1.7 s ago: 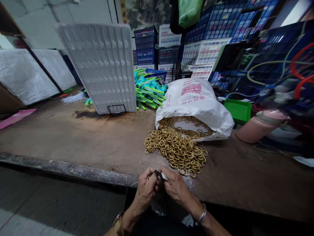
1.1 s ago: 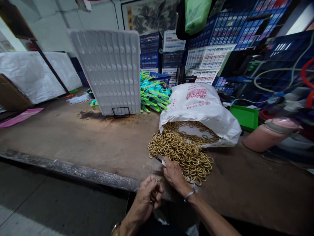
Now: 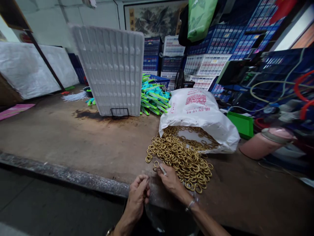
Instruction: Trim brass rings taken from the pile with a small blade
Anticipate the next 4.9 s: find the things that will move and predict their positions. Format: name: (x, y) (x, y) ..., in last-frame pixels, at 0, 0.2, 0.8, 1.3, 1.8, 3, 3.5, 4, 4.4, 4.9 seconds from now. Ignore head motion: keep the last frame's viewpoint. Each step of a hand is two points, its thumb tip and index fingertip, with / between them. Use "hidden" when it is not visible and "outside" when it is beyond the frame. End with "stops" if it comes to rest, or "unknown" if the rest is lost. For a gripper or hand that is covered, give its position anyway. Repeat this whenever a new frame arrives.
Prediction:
small blade with white-wrapped handle: (162, 169) (168, 178) (182, 188) (187, 197) (190, 196) (197, 191) (189, 182) (199, 188) (192, 198) (187, 196)
brass ring: (156, 168) (159, 178) (173, 199) (175, 199) (180, 202) (186, 233) hidden hidden hidden hidden
brass ring: hidden hidden hidden hidden hidden hidden (186, 184) (190, 188) (181, 196) (179, 195)
left hand: (148, 178)/(147, 179) (153, 179)/(154, 178) (172, 202)/(174, 195) (178, 202)/(179, 207) (181, 202)/(180, 209) (188, 234)/outside unknown
right hand: (159, 169)/(159, 175) (161, 177)/(163, 185) (174, 195)/(176, 202) (180, 195)/(179, 201) (184, 197)/(180, 203) (200, 198)/(194, 193) (192, 186)/(191, 183) (195, 186)/(193, 187) (186, 193)/(184, 195) (181, 193)/(182, 202)

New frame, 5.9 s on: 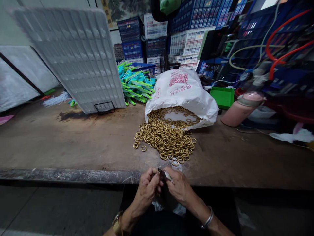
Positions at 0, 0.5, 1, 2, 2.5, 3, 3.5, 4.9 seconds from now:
small blade with white-wrapped handle: (166, 174) (158, 168) (142, 149) (157, 162) (156, 163) (150, 169) (141, 148) (165, 159)
brass ring: (144, 148) (144, 148) (145, 154) (149, 169) (147, 168) (142, 168) (131, 170) hidden
brass ring: (160, 173) (158, 179) (136, 176) hidden hidden hidden (127, 183) hidden
left hand: (161, 173)/(160, 179) (155, 179)/(156, 186) (135, 174)/(137, 172) (148, 169)/(149, 177) (143, 167)/(145, 174) (141, 166)/(142, 173) (131, 166)/(134, 172) (153, 169)/(158, 169)
right hand: (168, 178)/(165, 180) (164, 172)/(160, 171) (145, 151)/(145, 145) (149, 167)/(151, 171) (153, 165)/(153, 171) (156, 176)/(150, 174) (142, 151)/(141, 150) (157, 162)/(156, 166)

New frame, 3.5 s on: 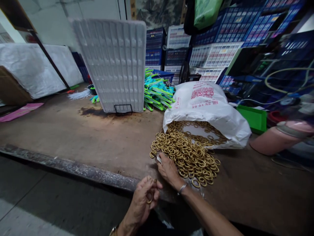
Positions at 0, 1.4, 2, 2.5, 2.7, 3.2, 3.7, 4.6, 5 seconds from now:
small blade with white-wrapped handle: (158, 158) (188, 177) (189, 183) (178, 190) (173, 179) (162, 172) (180, 176) (184, 186) (179, 192)
brass ring: hidden (177, 185) (178, 189) (176, 189) (173, 194) (156, 194) hidden hidden hidden
brass ring: hidden (166, 174) (166, 174) (166, 174) (166, 174) (169, 180) (172, 185) (175, 192) (172, 188)
left hand: (153, 178)/(156, 185) (175, 187)/(179, 188) (178, 189)/(179, 198) (177, 188)/(174, 196) (172, 193)/(171, 204) (156, 185)/(158, 187) (171, 190)/(169, 184) (176, 194)/(175, 201) (171, 188)/(170, 193)
right hand: (160, 161)/(158, 160) (180, 179)/(177, 183) (182, 184)/(179, 192) (185, 202)/(177, 197) (180, 188)/(174, 184) (167, 178)/(165, 171) (172, 184)/(173, 185) (177, 187)/(176, 194) (180, 195)/(177, 197)

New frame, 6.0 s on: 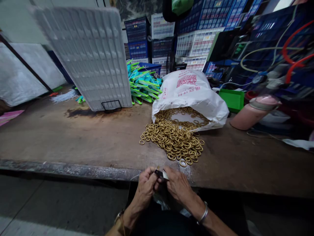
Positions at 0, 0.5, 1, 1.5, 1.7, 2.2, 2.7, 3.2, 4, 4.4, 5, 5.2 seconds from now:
small blade with white-wrapped handle: (163, 174) (176, 168) (183, 164) (183, 168) (179, 165) (176, 166) (180, 169) (170, 175) (171, 155) (181, 158) (175, 157) (174, 159)
brass ring: (158, 171) (166, 185) (161, 179) hidden hidden hidden hidden hidden hidden hidden hidden hidden
brass ring: hidden hidden (180, 161) (174, 171) (169, 174) (169, 171) (169, 172) (165, 174) (159, 175) hidden hidden hidden
brass ring: hidden hidden hidden hidden hidden hidden hidden hidden (171, 158) (175, 158) (166, 168) (166, 168)
left hand: (159, 170)/(158, 176) (164, 183)/(164, 190) (159, 173)/(163, 175) (167, 172)/(167, 170) (169, 175)/(171, 171) (170, 173)/(171, 178) (167, 171)/(166, 176) (168, 171)/(165, 177) (159, 171)/(161, 172) (159, 165)/(160, 168) (164, 168)/(167, 165) (163, 168)/(168, 169)
right hand: (171, 180)/(164, 175) (184, 176)/(178, 171) (187, 166)/(184, 162) (178, 168)/(179, 172) (171, 171)/(174, 172) (170, 168)/(172, 175) (173, 169)/(172, 175) (176, 183)/(170, 179) (177, 158)/(173, 155) (175, 155)/(173, 158) (167, 166)/(170, 167) (167, 164)/(168, 168)

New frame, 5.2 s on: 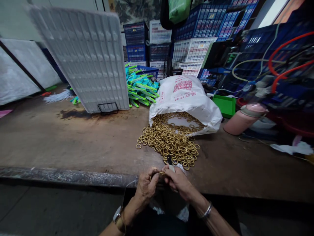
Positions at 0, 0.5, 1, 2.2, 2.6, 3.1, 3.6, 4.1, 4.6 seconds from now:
small blade with white-wrapped handle: (171, 165) (170, 169) (169, 176) (166, 158) (176, 162) (171, 163) (171, 165) (167, 169) (167, 171)
brass ring: (162, 173) (162, 175) (161, 175) (153, 180) hidden hidden hidden hidden hidden
brass ring: hidden hidden hidden (166, 162) (167, 163) (163, 175) (161, 174) (159, 175) (159, 176)
left hand: (159, 174)/(164, 174) (162, 174)/(162, 180) (157, 174)/(157, 180) (153, 173)/(155, 176) (157, 166)/(156, 168) (159, 172)/(163, 170) (160, 173)/(162, 177) (159, 175)/(160, 180) (159, 176)/(159, 185)
right hand: (163, 169)/(165, 173) (162, 170)/(163, 177) (166, 177)/(164, 181) (172, 162)/(168, 160) (168, 161)/(169, 166) (163, 172)/(166, 174) (163, 169)/(164, 176) (161, 170)/(162, 180) (160, 173)/(161, 182)

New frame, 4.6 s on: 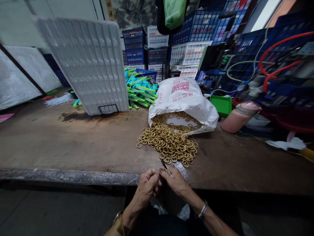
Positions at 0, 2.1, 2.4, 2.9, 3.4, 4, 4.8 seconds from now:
small blade with white-wrapped handle: (166, 168) (175, 162) (180, 163) (178, 168) (178, 166) (180, 166) (177, 169)
brass ring: hidden (168, 164) (171, 173) (167, 172) stops
left hand: (159, 172)/(160, 182) (177, 205)/(177, 205) (172, 187)/(174, 175) (168, 172)/(167, 176) (166, 169)/(167, 178) (167, 172)/(169, 178) (166, 172)/(166, 178)
right hand: (160, 170)/(161, 179) (171, 161)/(171, 165) (173, 168)/(171, 166) (169, 171)/(167, 172) (168, 168)/(169, 175) (171, 168)/(170, 176) (170, 170)/(169, 177)

